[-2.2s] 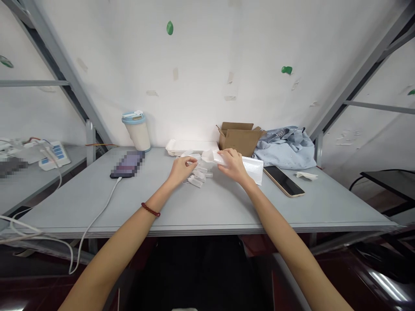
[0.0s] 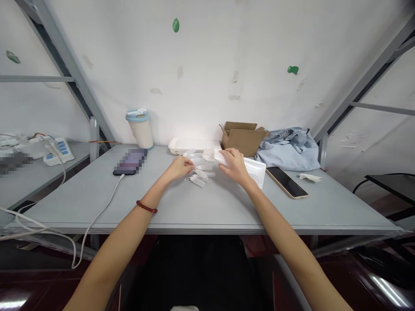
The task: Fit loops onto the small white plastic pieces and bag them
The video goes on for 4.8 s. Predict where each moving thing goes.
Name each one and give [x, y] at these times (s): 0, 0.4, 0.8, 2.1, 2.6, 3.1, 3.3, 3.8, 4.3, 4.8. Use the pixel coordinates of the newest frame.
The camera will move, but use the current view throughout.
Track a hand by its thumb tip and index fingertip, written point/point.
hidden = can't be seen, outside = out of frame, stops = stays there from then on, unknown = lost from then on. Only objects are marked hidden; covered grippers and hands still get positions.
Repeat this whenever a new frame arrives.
white padded envelope: [245, 168] [249, 168] [242, 169] [216, 165] [217, 161] [227, 160] [233, 160] [244, 149] [245, 161] [246, 161]
white padded envelope: hidden hidden hidden hidden hidden hidden hidden [189, 144] [200, 144] [197, 145]
small white plastic piece with loop: [194, 168] [187, 156] [197, 157] hidden hidden hidden hidden hidden hidden hidden
left hand: [196, 168]/[194, 170] [188, 151]/[186, 155] [198, 155]/[195, 158] [204, 166]/[202, 164] [200, 152]/[201, 153] [200, 149]/[203, 157] [209, 163]/[213, 156] [219, 152]/[217, 155] [207, 145]/[205, 144] [199, 146]/[202, 149]
right hand: [221, 164]/[218, 153] [222, 164]/[219, 153] [216, 167]/[213, 156] [206, 175]/[202, 155] [216, 165]/[213, 149] [218, 164]/[208, 157] [219, 164]/[210, 157] [229, 157]/[235, 145] [230, 170]/[230, 163] [227, 166]/[229, 157]

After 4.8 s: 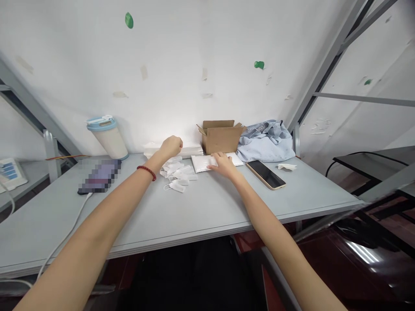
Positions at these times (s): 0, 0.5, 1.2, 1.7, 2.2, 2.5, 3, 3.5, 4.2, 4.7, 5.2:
white padded envelope: [174, 149] [181, 152] [198, 158] [212, 166] [222, 163] [223, 164] [221, 164] [218, 164] [217, 164] [219, 164] [223, 162]
small white plastic piece with loop: hidden hidden hidden hidden hidden [175, 163] [163, 152] [176, 157] [176, 157] [186, 154] hidden
left hand: [178, 149]/[181, 152] [198, 165]/[200, 168] [174, 162]/[175, 155] [186, 161]/[182, 165] [174, 164]/[172, 165] [177, 167]/[175, 164] [168, 152]/[164, 151] [176, 154]/[179, 154] [171, 159]/[177, 157] [176, 155]/[184, 156] [173, 173]/[175, 172]
right hand: [209, 166]/[210, 157] [205, 161]/[200, 160] [197, 170]/[196, 155] [193, 173]/[191, 154] [209, 161]/[204, 152] [209, 161]/[206, 153] [206, 164]/[202, 156] [204, 164]/[200, 154] [203, 164]/[198, 154] [204, 162]/[200, 152] [209, 160]/[206, 151]

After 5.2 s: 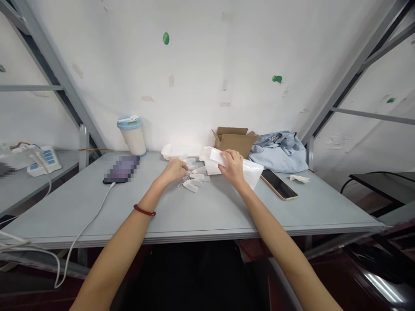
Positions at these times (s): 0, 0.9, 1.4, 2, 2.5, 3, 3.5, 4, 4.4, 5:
small white plastic piece with loop: [187, 169] [197, 160] [200, 162] [198, 161] [196, 161] hidden hidden hidden hidden hidden
small white plastic piece with loop: hidden hidden hidden hidden hidden hidden [175, 161] [179, 154] [199, 161] [196, 159]
left hand: [187, 173]/[189, 173] [195, 160]/[195, 159] [197, 162]/[201, 165] [197, 163]/[198, 163] [196, 163]/[192, 170] [202, 169]/[202, 170] [173, 160]/[173, 160] [179, 149]/[178, 150] [200, 161]/[196, 160] [195, 157]/[194, 155]
right hand: [222, 164]/[220, 155] [213, 169]/[210, 161] [213, 170]/[209, 162] [214, 168]/[211, 161] [214, 169]/[210, 161] [213, 170]/[209, 162] [220, 165]/[218, 157] [219, 166]/[217, 159] [214, 169]/[211, 161] [213, 168]/[211, 159]

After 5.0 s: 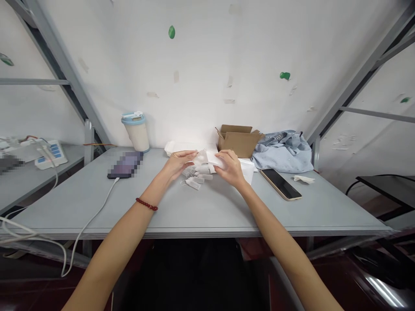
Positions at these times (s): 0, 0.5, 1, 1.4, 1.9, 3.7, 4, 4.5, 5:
white padded envelope: [232, 167] [227, 167] [220, 167] [221, 163] [228, 166] [236, 161] [246, 161] stops
white padded envelope: hidden hidden [189, 148] [189, 148] [189, 148] [190, 148] [190, 148] [197, 153] [214, 154]
left hand: [198, 154]/[196, 153] [199, 160]/[200, 159] [200, 168]/[195, 158] [205, 164]/[202, 157] [201, 157]/[200, 160] [193, 153]/[195, 153] [191, 149]/[193, 150] [207, 163]/[210, 166] [188, 151]/[186, 152]
right hand: [216, 165]/[214, 157] [210, 169]/[214, 157] [208, 173]/[205, 159] [212, 167]/[209, 151] [216, 167]/[206, 160] [234, 169]/[224, 166] [230, 168]/[223, 168] [218, 164]/[216, 156] [229, 161]/[222, 160]

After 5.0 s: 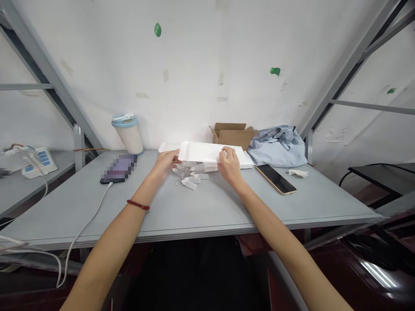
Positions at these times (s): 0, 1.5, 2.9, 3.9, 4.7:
white padded envelope: [209, 153] [241, 173] [232, 174] [239, 172] [237, 174]
small white plastic piece with loop: hidden hidden hidden [192, 175] [186, 160]
left hand: [182, 151]/[181, 153] [190, 168]/[193, 163] [195, 160]/[194, 161] [190, 177]/[190, 180] [183, 151]/[183, 155]
right hand: [224, 159]/[218, 158] [217, 163]/[218, 151] [206, 171]/[203, 159] [215, 166]/[212, 155] [213, 168]/[210, 158]

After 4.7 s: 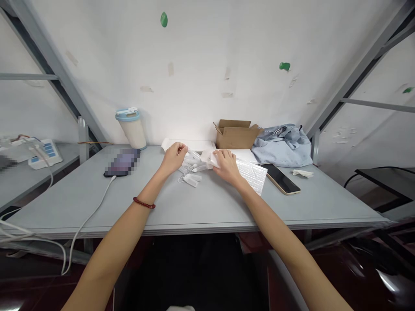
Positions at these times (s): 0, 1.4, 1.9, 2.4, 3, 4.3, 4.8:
small white plastic piece with loop: [189, 156] [183, 157] [185, 157] [183, 155] [195, 159] [203, 163] [205, 164]
left hand: [186, 147]/[186, 151] [179, 156]/[181, 154] [181, 155]/[182, 157] [182, 148]/[182, 151] [194, 153]/[192, 156] [200, 157]/[199, 159] [205, 163]/[203, 165]

